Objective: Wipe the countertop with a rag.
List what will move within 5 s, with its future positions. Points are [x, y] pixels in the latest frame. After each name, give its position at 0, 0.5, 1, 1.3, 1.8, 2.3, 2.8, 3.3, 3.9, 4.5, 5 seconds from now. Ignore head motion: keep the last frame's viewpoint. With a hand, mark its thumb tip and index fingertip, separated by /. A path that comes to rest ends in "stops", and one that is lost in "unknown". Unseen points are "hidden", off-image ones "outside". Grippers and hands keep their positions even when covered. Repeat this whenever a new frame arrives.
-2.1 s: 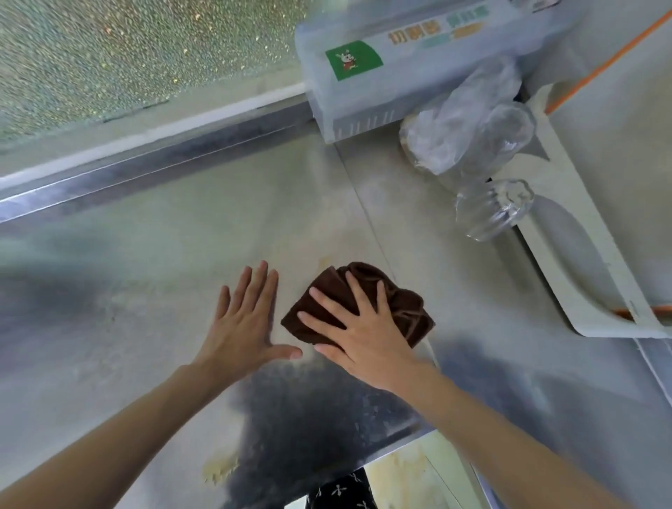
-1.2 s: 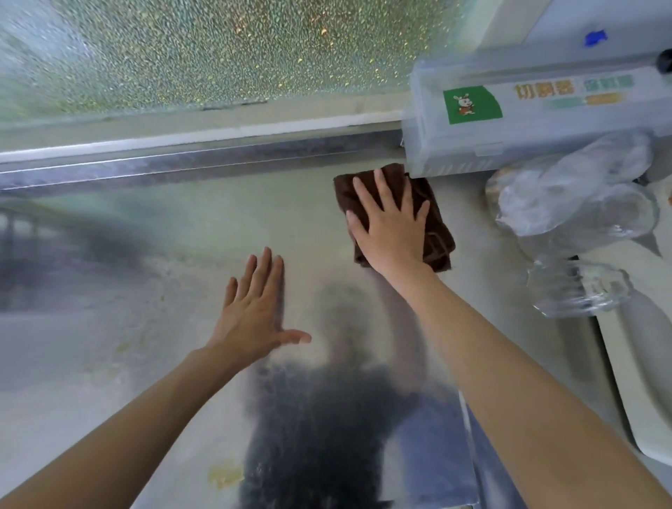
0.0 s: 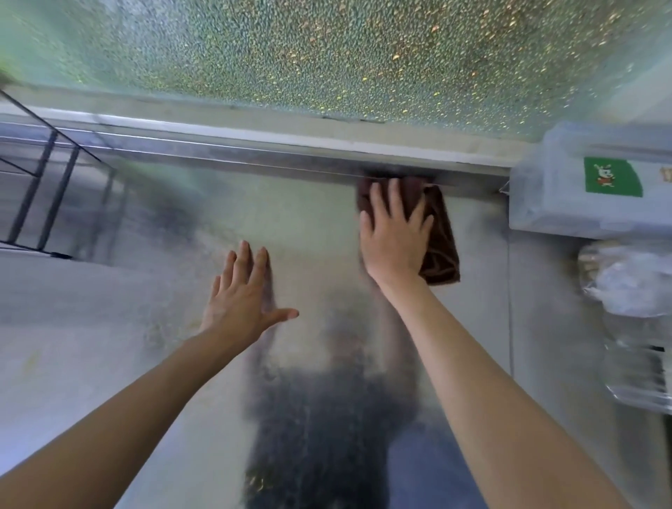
dark brown rag: [411, 230] [443, 257] [345, 327] [436, 359] [333, 418] [258, 481] [335, 492] [281, 412] [231, 363] [187, 333] [272, 242]
left hand: [300, 306]/[258, 241] [293, 314]/[251, 251] [224, 418]/[144, 355] [220, 420]/[142, 360] [131, 471]/[62, 397] [131, 468]/[68, 397] [131, 467]/[69, 396] [119, 463]/[60, 393] [108, 438]/[83, 353] [110, 396]/[84, 343] [129, 350]/[77, 277]
right hand: [364, 213]/[375, 185] [406, 241]/[417, 211] [309, 345]/[302, 308] [392, 341]/[410, 308] [294, 420]/[298, 377] [205, 477]/[229, 434] [298, 456]/[328, 421] [243, 410]/[253, 368] [207, 386]/[196, 343] [148, 364]/[139, 324] [227, 228]/[244, 201]

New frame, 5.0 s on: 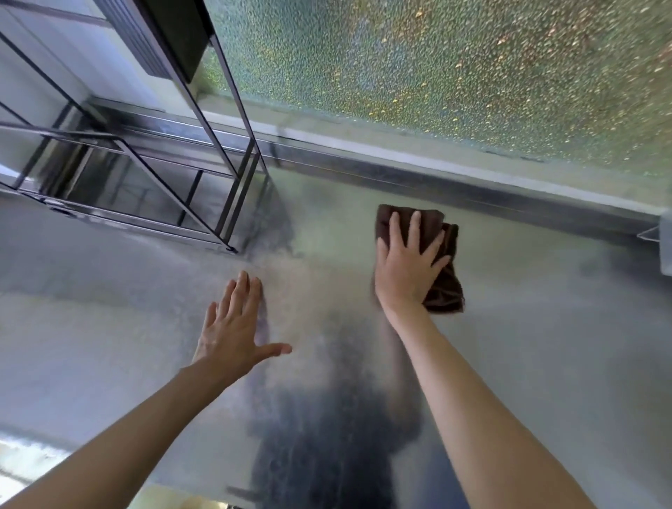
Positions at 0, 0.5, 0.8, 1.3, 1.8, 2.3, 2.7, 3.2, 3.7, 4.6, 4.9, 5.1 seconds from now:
dark brown rag: [419, 258] [399, 226] [314, 216] [305, 219] [316, 283] [313, 313] [302, 297] [225, 367] [252, 420] [85, 336] [140, 369] [154, 338]
left hand: [295, 343]/[250, 270] [295, 342]/[248, 272] [292, 342]/[243, 271] [339, 223]/[326, 183] [343, 296]/[340, 268] [341, 343]/[347, 304] [333, 315]/[329, 283] [255, 385]/[253, 343] [276, 470]/[282, 419] [127, 341]/[115, 305] [172, 407]/[180, 354] [181, 371]/[187, 324]
right hand: [379, 240]/[392, 217] [365, 217]/[371, 195] [271, 218]/[277, 192] [401, 251]/[406, 232] [399, 252]/[405, 231] [399, 252]/[405, 224] [403, 258]/[413, 229] [340, 400]/[350, 370] [339, 403]/[351, 370] [257, 400]/[271, 366] [259, 397]/[275, 367] [242, 358]/[256, 334]

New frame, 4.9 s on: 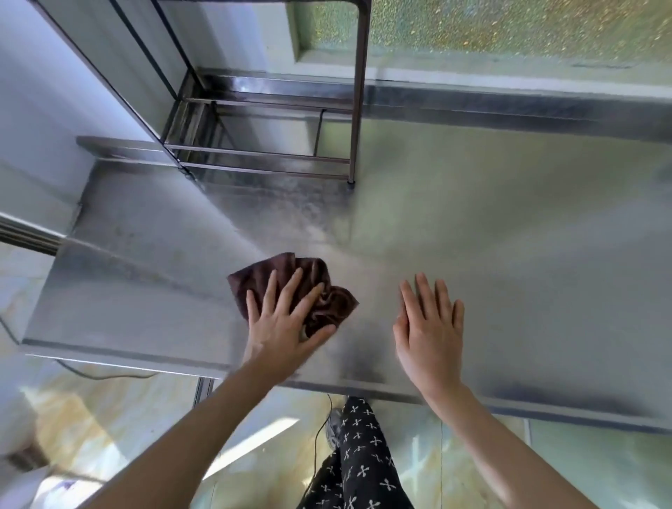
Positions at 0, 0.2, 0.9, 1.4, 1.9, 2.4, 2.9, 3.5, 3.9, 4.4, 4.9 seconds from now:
dark brown rag: [292, 297] [296, 271] [258, 231] [204, 244] [190, 269] [156, 209] [140, 196] [117, 324] [245, 328] [243, 336] [411, 358]
left hand: [335, 322]/[318, 285] [330, 295]/[318, 259] [174, 260]/[159, 240] [95, 311]/[57, 246] [69, 337]/[43, 276] [57, 315]/[53, 280] [36, 307]/[48, 277] [32, 319]/[41, 288] [92, 347]/[127, 305] [171, 328]/[190, 294] [329, 365]/[344, 327]
right hand: [405, 311]/[407, 287] [385, 276]/[384, 260] [236, 241]/[253, 217] [164, 250]/[175, 229] [151, 283]/[163, 259] [115, 214]/[126, 196] [106, 203]/[112, 182] [97, 358]/[73, 333] [204, 345]/[218, 313] [193, 354]/[206, 321] [374, 383]/[383, 342]

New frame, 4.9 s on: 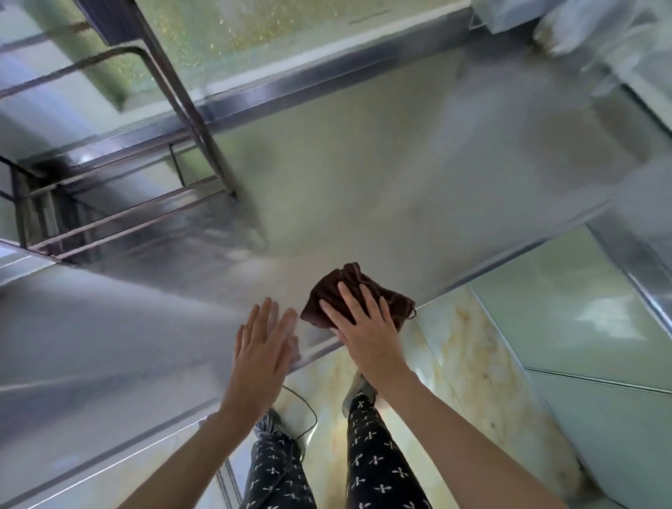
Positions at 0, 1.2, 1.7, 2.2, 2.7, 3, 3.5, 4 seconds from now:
dark brown rag: [356, 301] outside outside hidden hidden hidden outside outside
left hand: [293, 342]/[289, 309] outside outside unknown
right hand: [340, 337]/[329, 302] outside outside unknown

